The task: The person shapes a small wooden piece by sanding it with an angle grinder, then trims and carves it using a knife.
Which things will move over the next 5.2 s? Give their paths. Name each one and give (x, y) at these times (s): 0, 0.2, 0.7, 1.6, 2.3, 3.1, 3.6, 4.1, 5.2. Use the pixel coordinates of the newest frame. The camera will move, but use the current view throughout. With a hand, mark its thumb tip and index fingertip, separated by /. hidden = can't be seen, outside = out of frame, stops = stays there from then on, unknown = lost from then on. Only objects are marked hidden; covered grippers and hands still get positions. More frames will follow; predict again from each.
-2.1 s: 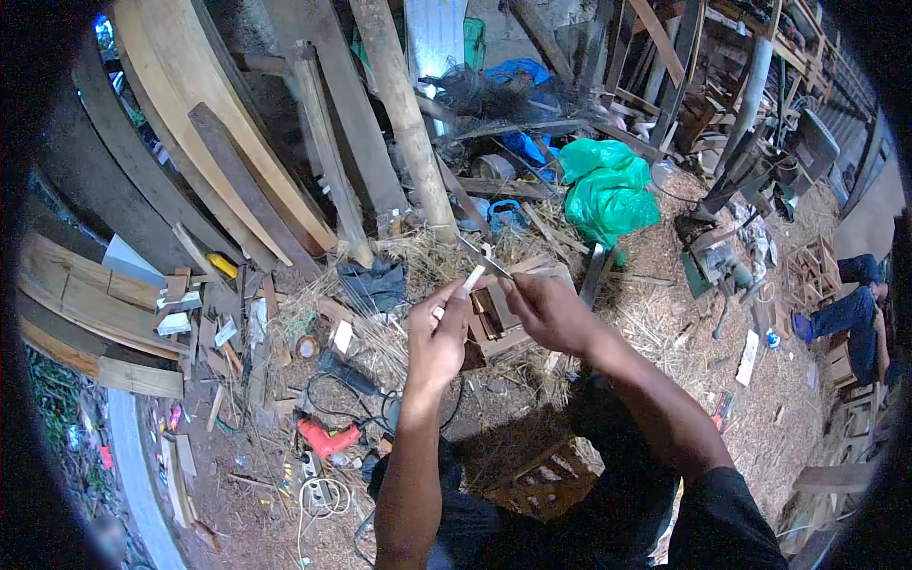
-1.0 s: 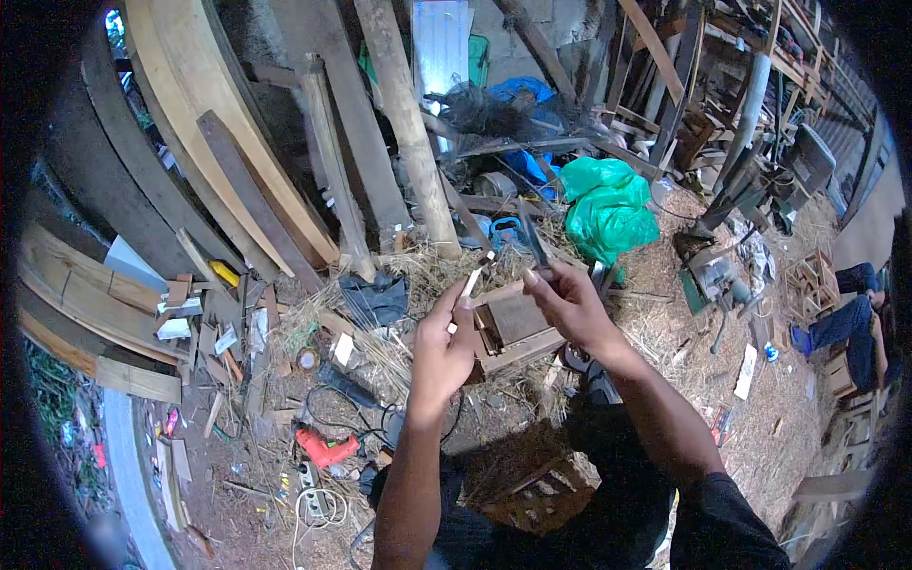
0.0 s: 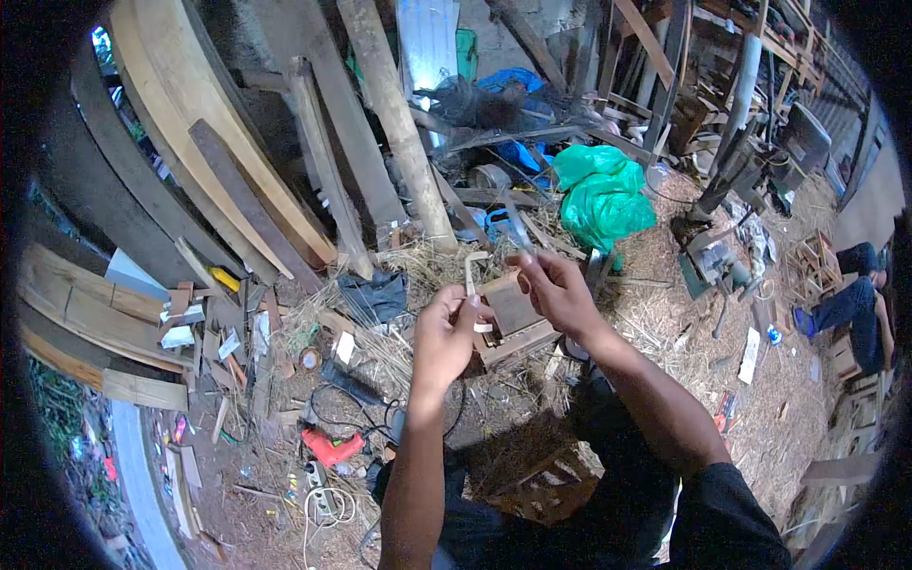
small pale wooden handle-shaped piece: (470, 289) (451, 287) (469, 285) (446, 274) (450, 274) (478, 283) (470, 275) (504, 291) (497, 293)
steel-bladed knife: (524, 244) (519, 252) (514, 254) (481, 299) (490, 291) (475, 295) (481, 290) (492, 261) (492, 268)
left hand: (474, 298)/(479, 296) (453, 287)/(457, 284) (435, 282)/(452, 285) (446, 294)/(457, 290) (456, 290)/(453, 290) (478, 305)/(478, 278) (469, 293)/(464, 266) (502, 304)/(499, 277) (489, 303)/(498, 276)
right hand: (519, 259)/(509, 267) (508, 273)/(507, 281) (506, 285)/(510, 283) (508, 307)/(500, 292) (517, 303)/(512, 287) (503, 305)/(499, 291) (506, 299)/(500, 287) (520, 275)/(516, 262) (518, 283)/(514, 275)

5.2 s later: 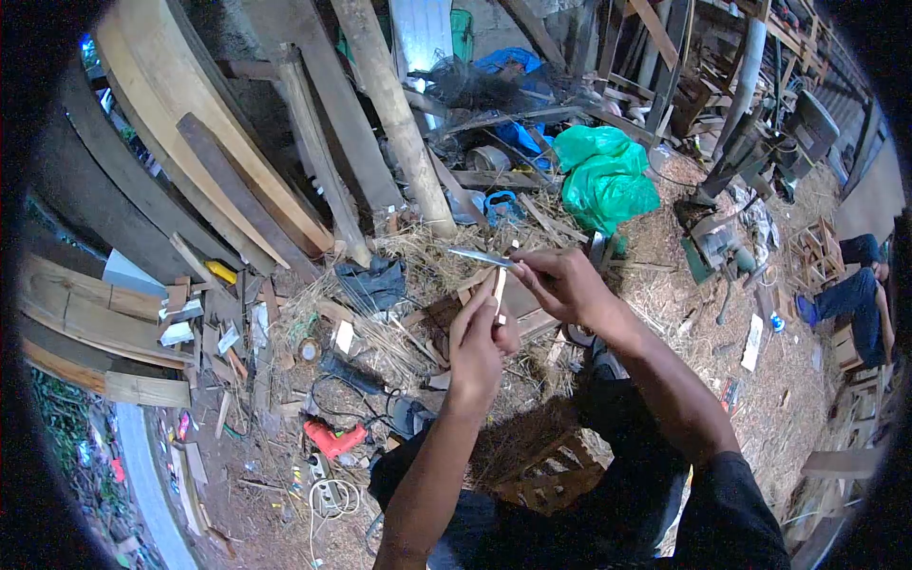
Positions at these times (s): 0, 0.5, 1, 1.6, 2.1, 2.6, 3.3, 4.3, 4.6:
small pale wooden handle-shaped piece: (499, 285) (476, 270) (475, 276) (489, 290) (484, 281) (476, 290) (476, 280) (492, 286) (480, 282)
steel-bladed knife: (493, 258) (476, 286) (481, 289) (499, 269) (471, 301) (490, 271) (476, 290) (504, 266) (468, 300)
left hand: (491, 296)/(499, 266) (470, 287)/(476, 263) (463, 298)/(474, 272) (475, 303)/(492, 280) (474, 300)/(480, 270) (470, 301)/(479, 272) (462, 299)/(473, 274) (478, 305)/(489, 276) (468, 300)/(477, 274)
right hand: (520, 273)/(516, 265) (507, 301)/(499, 278) (510, 297)/(501, 282) (526, 281)/(520, 271) (505, 309)/(495, 292) (519, 286)/(507, 269) (506, 295)/(495, 275) (531, 269)/(523, 253) (503, 310)/(493, 290)

